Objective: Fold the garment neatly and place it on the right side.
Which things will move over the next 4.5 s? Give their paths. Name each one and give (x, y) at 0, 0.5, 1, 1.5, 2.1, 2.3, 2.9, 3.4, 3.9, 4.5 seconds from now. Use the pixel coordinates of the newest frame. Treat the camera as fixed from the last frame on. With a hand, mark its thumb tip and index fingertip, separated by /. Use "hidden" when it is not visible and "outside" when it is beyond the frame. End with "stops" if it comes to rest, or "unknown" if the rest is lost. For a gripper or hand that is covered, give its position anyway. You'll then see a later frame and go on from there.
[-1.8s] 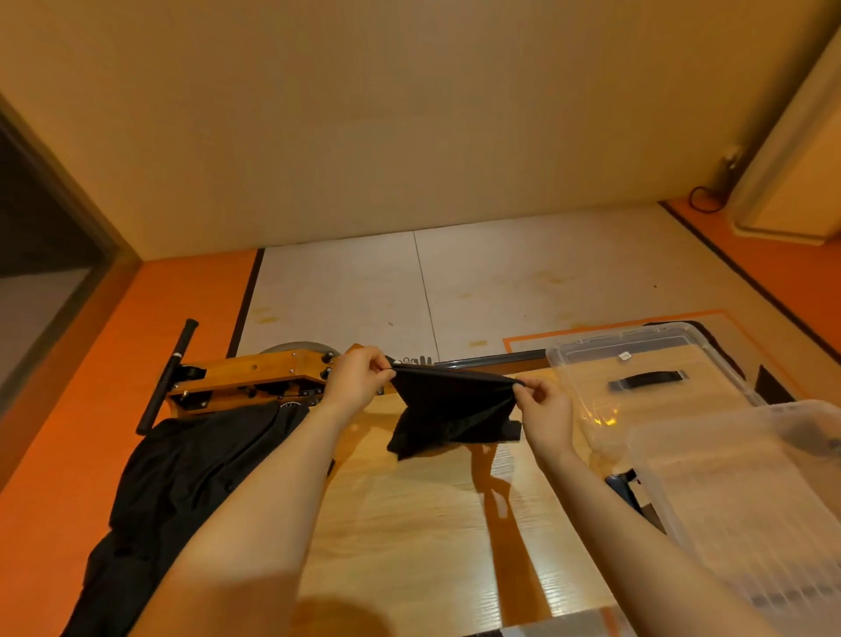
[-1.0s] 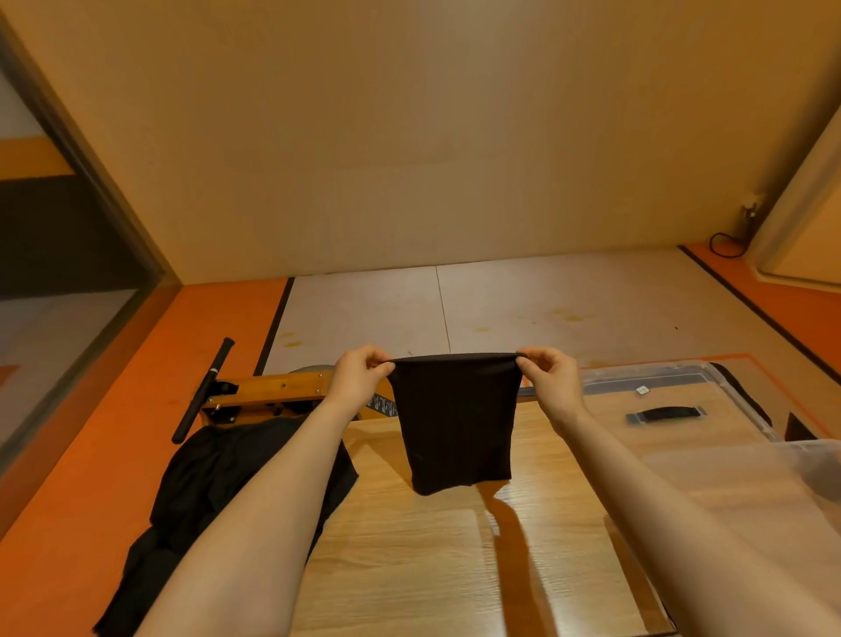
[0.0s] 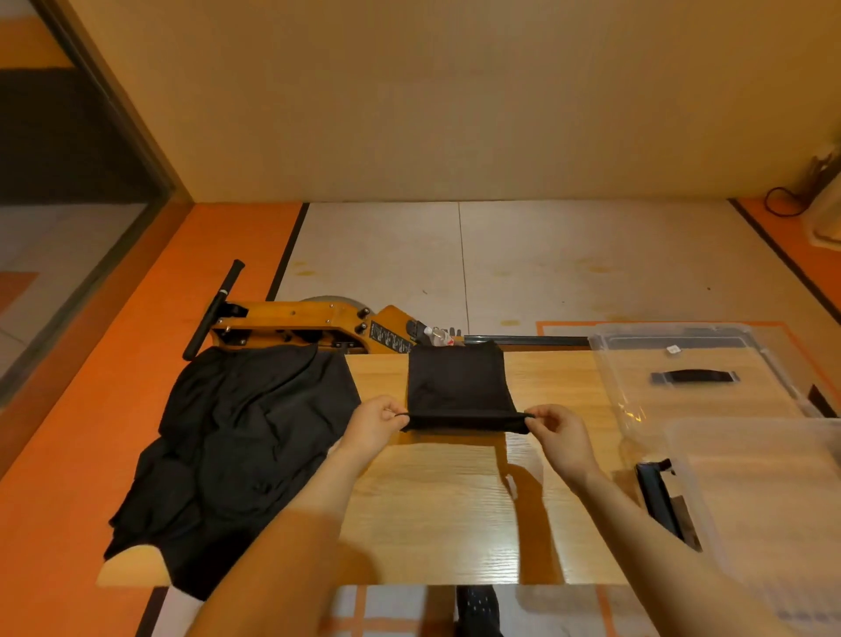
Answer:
black garment: (460, 390) (459, 459) (464, 470) (463, 452) (462, 450) (464, 451) (466, 454) stops
left hand: (406, 417)/(405, 419) (403, 513)/(402, 513) (409, 508)/(411, 506) (408, 459)/(411, 457) (409, 470)/(398, 459) (412, 485)/(403, 474) (409, 482)/(406, 471) (415, 468)/(403, 461) (412, 454)/(403, 443) (430, 451)/(412, 420)
right hand: (528, 419)/(522, 415) (528, 520)/(523, 520) (535, 528)/(529, 525) (525, 466)/(517, 463) (517, 475)/(529, 459) (514, 491)/(530, 467) (513, 498)/(528, 474) (522, 485)/(534, 476) (531, 466)/(535, 458) (502, 473)/(512, 449)

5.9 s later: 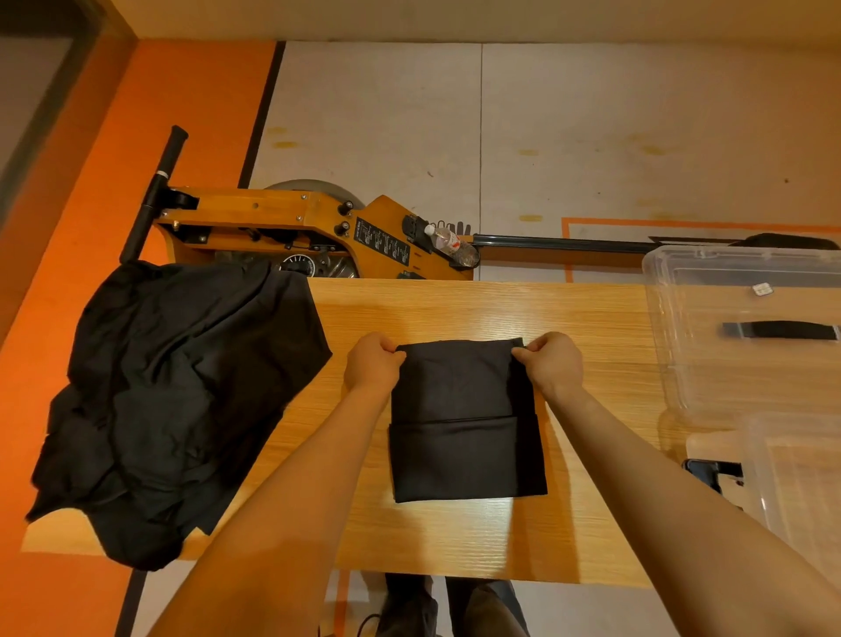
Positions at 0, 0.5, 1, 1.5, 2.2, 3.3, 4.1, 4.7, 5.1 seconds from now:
black garment: (465, 420) (464, 412) (469, 431) (467, 432) (468, 442) (502, 424) (542, 409) (562, 372) (591, 354)
left hand: (399, 349)/(393, 348) (391, 354)/(387, 343) (394, 430)/(394, 423) (413, 496)/(413, 473) (419, 479)/(407, 485) (473, 442)/(481, 392) (526, 401)/(534, 355) (554, 350)/(580, 314) (580, 325)/(613, 294)
right hand: (516, 347)/(529, 356) (510, 346)/(519, 334) (534, 410)/(528, 403) (524, 479)/(523, 445) (527, 470)/(545, 476) (523, 457)/(540, 419) (550, 441)/(585, 424) (569, 391)/(607, 387) (592, 364)/(630, 367)

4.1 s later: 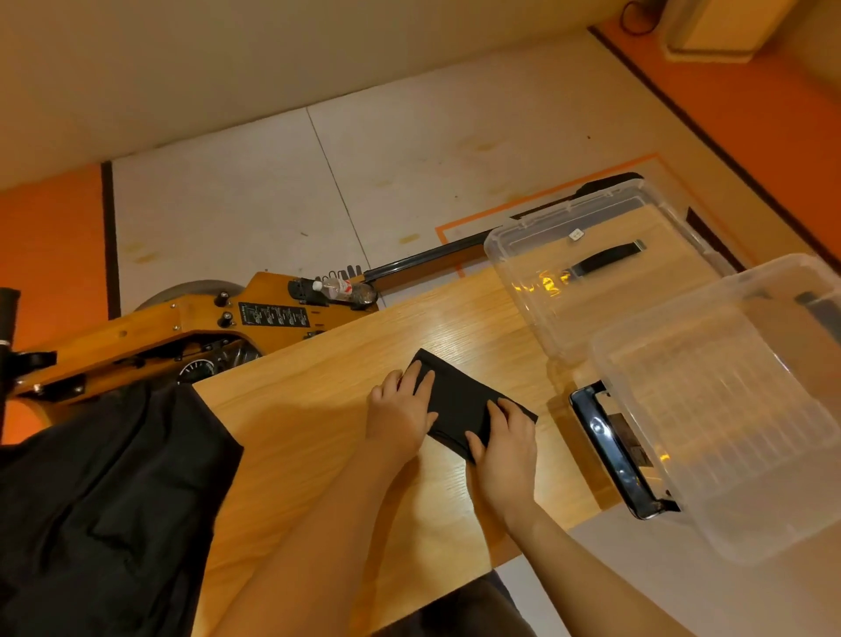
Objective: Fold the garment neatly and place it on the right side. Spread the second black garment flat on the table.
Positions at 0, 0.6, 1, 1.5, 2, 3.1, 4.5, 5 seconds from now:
black garment: (465, 405) (468, 362) (484, 334) (486, 330) (475, 312) (482, 328) stops
black sleeveless top: (112, 512) (112, 512) (112, 512) (112, 512) (112, 512) (112, 512) (141, 540) (149, 540)
left hand: (435, 407)/(427, 364) (442, 352)/(451, 312) (456, 321)/(471, 285) (460, 315)/(477, 281) (419, 300)/(422, 272) outside outside outside
right hand: (469, 432)/(492, 403) (468, 382)/(498, 363) (477, 349)/(508, 339) (479, 343)/(511, 335) (462, 334)/(484, 316) (143, 544)/(144, 501) (142, 605)/(146, 559) outside

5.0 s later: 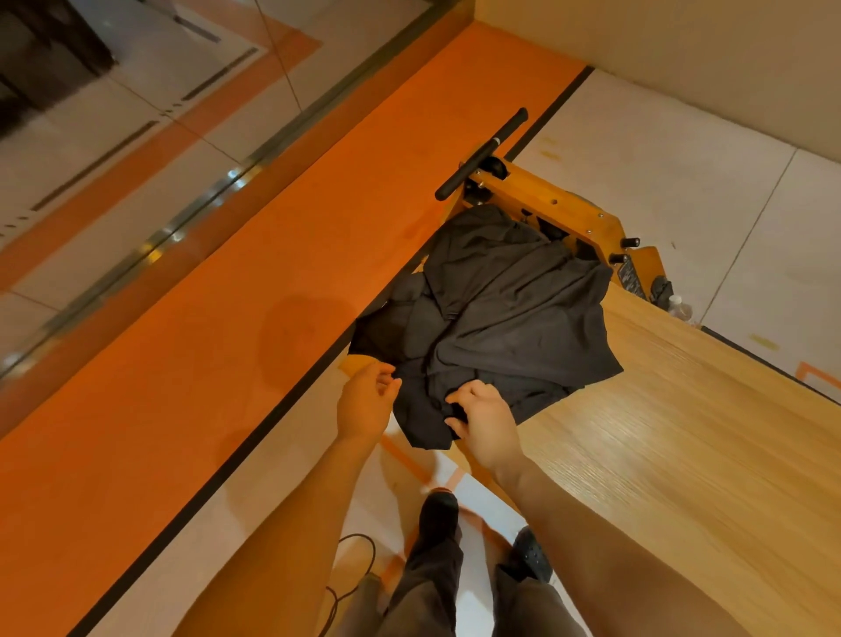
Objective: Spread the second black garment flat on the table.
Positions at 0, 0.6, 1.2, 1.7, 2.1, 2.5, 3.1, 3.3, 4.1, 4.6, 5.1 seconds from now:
black sleeveless top: (493, 341) (497, 339) (516, 323) (541, 332) (530, 347) (531, 355) (558, 345) (562, 359) (552, 377) (556, 393) (552, 393)
left hand: (398, 379)/(392, 370) (436, 368)/(439, 361) (544, 360)/(542, 346) (582, 334)/(581, 327) (582, 327)/(589, 325) (564, 344)/(565, 331) (588, 335)/(573, 346) (587, 349)/(577, 360) (551, 298)/(553, 290) (563, 389)/(554, 370) (546, 333)/(540, 351)
right hand: (449, 417)/(449, 397) (473, 385)/(472, 379) (605, 349)/(598, 352) (659, 350)/(654, 348) (597, 336)/(598, 327) (593, 331)/(591, 328) (670, 332)/(657, 332) (669, 338)/(663, 341) (689, 366)/(682, 371) (680, 366)/(677, 371) (676, 372)/(667, 377)

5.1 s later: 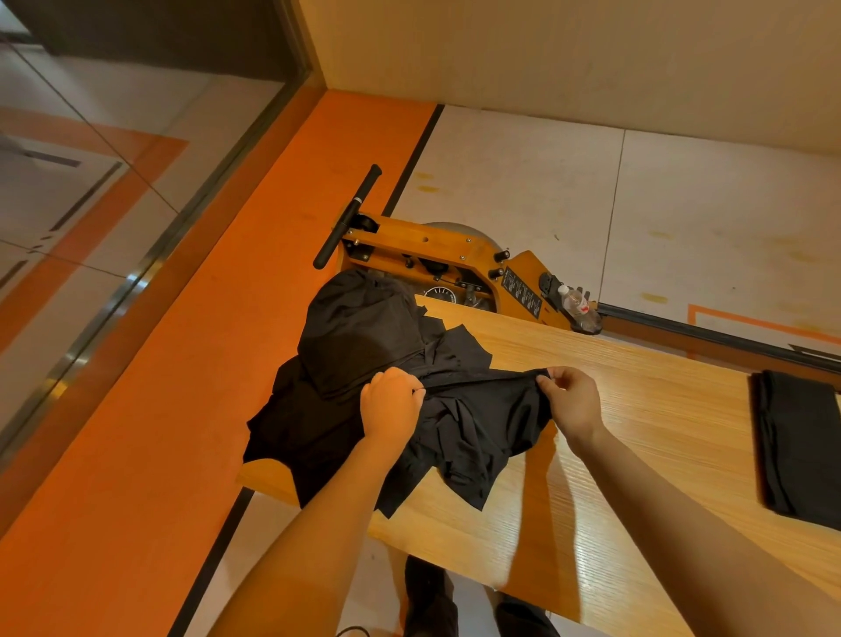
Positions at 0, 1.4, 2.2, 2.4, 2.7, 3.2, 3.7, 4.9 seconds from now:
black sleeveless top: (470, 420) (464, 431) (466, 416) (464, 418) (464, 420) (462, 417) (459, 416) (473, 398)
left hand: (418, 382)/(417, 401) (459, 384)/(456, 372) (437, 375)/(435, 377) (435, 369)/(429, 371) (448, 376)/(447, 367) (423, 364)/(401, 378) (420, 355)/(413, 363) (376, 302)/(380, 303)
right hand: (541, 378)/(537, 385) (467, 387)/(469, 379) (506, 371)/(506, 367) (505, 372)/(506, 370) (507, 378)/(505, 372) (508, 379)/(508, 374) (504, 379)/(504, 373) (609, 349)/(603, 344)

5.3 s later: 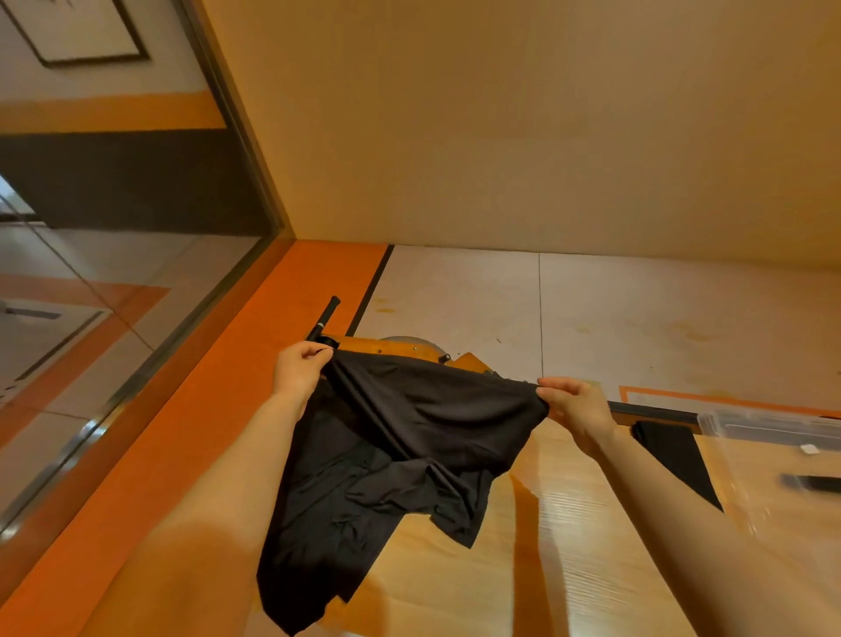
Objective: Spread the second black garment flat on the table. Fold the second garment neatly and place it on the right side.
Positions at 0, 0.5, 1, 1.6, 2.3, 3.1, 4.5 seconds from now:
black sleeveless top: (427, 440) (484, 406) (550, 309) (543, 338) (522, 493) (521, 565) (523, 509)
left hand: (327, 350)/(333, 349) (374, 278)/(380, 280) (417, 179)/(425, 172) (413, 261)/(419, 253) (399, 489)/(410, 483) (384, 631)/(395, 628) (461, 521)/(459, 483)
right hand: (539, 391)/(538, 380) (635, 326)/(631, 316) (714, 187)/(712, 177) (722, 317)/(721, 303) (681, 560)/(675, 541) outside (544, 527)/(563, 506)

